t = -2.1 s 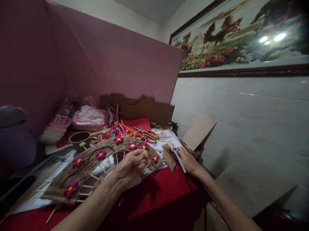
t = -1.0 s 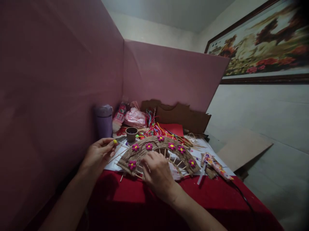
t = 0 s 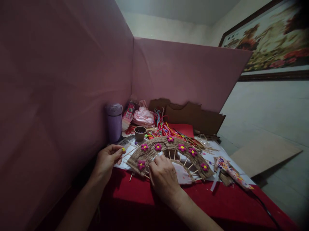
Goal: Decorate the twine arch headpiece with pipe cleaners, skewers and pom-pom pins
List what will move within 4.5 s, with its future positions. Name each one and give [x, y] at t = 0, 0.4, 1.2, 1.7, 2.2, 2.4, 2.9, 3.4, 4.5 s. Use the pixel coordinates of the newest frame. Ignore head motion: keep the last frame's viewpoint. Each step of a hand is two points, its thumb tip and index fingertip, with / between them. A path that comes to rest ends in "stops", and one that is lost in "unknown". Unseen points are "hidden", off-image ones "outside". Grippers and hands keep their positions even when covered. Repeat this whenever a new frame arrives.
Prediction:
left hand: [127, 149]/[123, 149] [126, 149]/[122, 149] [130, 150]/[126, 150] [130, 149]/[127, 149] [130, 150]/[127, 151] [130, 150]/[127, 151] [132, 151]/[128, 152] [122, 142]/[121, 138] [124, 147]/[121, 142]

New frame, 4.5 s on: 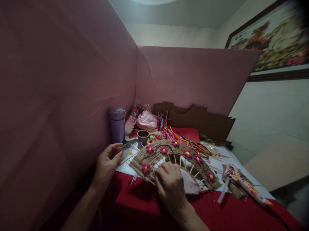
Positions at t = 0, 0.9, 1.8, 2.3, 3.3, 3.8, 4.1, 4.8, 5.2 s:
left hand: [126, 150]/[123, 146] [133, 152]/[131, 152] [134, 151]/[132, 154] [135, 151]/[133, 155] [134, 152]/[132, 157] [134, 153]/[132, 157] [134, 153]/[133, 158] [131, 152]/[132, 151] [133, 153]/[133, 153]

